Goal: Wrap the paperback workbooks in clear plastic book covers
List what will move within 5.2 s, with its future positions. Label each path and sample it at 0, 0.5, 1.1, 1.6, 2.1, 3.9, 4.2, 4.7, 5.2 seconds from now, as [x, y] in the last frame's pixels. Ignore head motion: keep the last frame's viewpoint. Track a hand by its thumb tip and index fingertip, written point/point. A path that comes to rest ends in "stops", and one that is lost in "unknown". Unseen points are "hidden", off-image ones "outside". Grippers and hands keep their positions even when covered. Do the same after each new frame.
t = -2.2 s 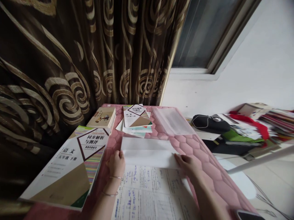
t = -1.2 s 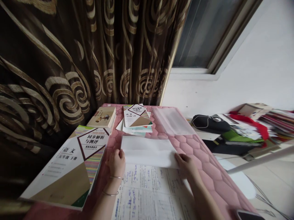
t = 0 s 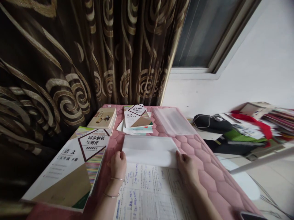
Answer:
blue and white math workbook in clear plastic cover: [152, 172] [152, 173] [151, 171] [151, 170] [150, 171] [149, 188] [149, 189] [149, 184] [150, 186]
right hand: [177, 152]/[179, 162] [178, 152]/[181, 163] [177, 152]/[177, 159] [176, 152]/[176, 158] [178, 152]/[177, 158] [181, 163]/[179, 166] [180, 162]/[179, 165] [162, 167]/[163, 156] [166, 175]/[163, 162]

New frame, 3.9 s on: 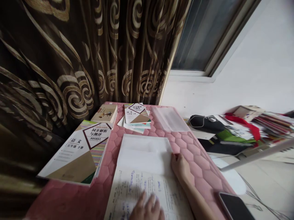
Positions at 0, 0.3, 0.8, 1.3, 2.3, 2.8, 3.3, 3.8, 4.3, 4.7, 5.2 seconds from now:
left hand: [151, 184]/[149, 176] [144, 172]/[143, 156] [146, 167]/[140, 154] [130, 160]/[127, 150] [141, 143]/[140, 135] [132, 139]/[128, 133] [142, 142]/[145, 136] [133, 140]/[129, 134] [130, 151]/[126, 144] [128, 156]/[125, 149] [129, 156]/[125, 149]
right hand: [174, 154]/[172, 157] [174, 153]/[173, 156] [157, 157]/[159, 148] [160, 164]/[158, 154] [147, 141]/[151, 135] [157, 142]/[162, 136] [140, 140]/[142, 134] [160, 142]/[165, 137] [153, 141]/[160, 136] [122, 142]/[128, 139] [124, 134]/[128, 132]

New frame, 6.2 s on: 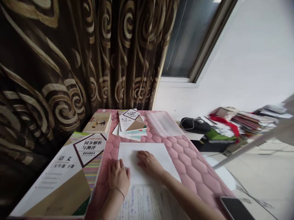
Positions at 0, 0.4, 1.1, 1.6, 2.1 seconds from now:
left hand: [126, 167]/[121, 160] [149, 174]/[144, 162] [180, 177]/[170, 161] stops
right hand: [140, 162]/[137, 155] [169, 166]/[164, 164] [163, 143]/[168, 144] [168, 157]/[173, 156] [163, 143]/[168, 145]

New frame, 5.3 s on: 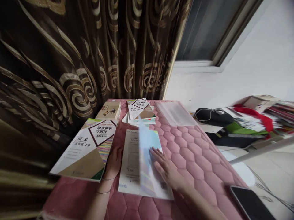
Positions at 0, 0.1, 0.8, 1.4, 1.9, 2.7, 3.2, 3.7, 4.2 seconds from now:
left hand: [119, 151]/[121, 147] [119, 150]/[121, 147] [123, 168]/[123, 155] [120, 171]/[123, 157] [121, 171]/[122, 157] [121, 170]/[123, 157] [149, 145]/[149, 138] [133, 137]/[132, 131] [134, 140]/[133, 132]

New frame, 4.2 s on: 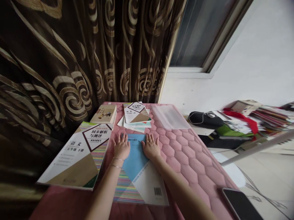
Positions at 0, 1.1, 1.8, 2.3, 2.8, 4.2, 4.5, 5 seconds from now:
blue and white math workbook in clear plastic cover: [139, 166] [138, 165] [139, 157] [149, 163] [149, 164] [149, 164] [149, 157] [148, 153]
left hand: [130, 144]/[129, 136] [116, 174]/[115, 176] [159, 164]/[157, 158] [168, 170]/[161, 164] [138, 159]/[135, 147] [124, 156]/[129, 149] [125, 148]/[128, 145] [127, 146]/[131, 141]
right hand: [142, 142]/[147, 135] [146, 185]/[148, 169] [157, 149]/[142, 152] unknown

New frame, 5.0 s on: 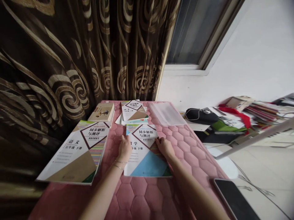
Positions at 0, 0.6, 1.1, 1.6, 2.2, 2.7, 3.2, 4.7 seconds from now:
blue and white math workbook in clear plastic cover: [145, 149] [145, 149] [145, 149] [145, 149] [145, 149] [145, 149] [145, 149] [144, 141]
left hand: [124, 143]/[128, 138] [135, 171]/[141, 167] [134, 175]/[136, 175] [126, 174]/[128, 175] [125, 175]/[128, 175] [138, 175]/[139, 175] [125, 174]/[127, 176] unknown
right hand: [157, 139]/[158, 142] [153, 162]/[150, 157] [144, 176]/[143, 177] [168, 177]/[166, 176] [167, 178]/[164, 176] [147, 175]/[145, 176] [169, 176]/[167, 176] [167, 144]/[171, 149]

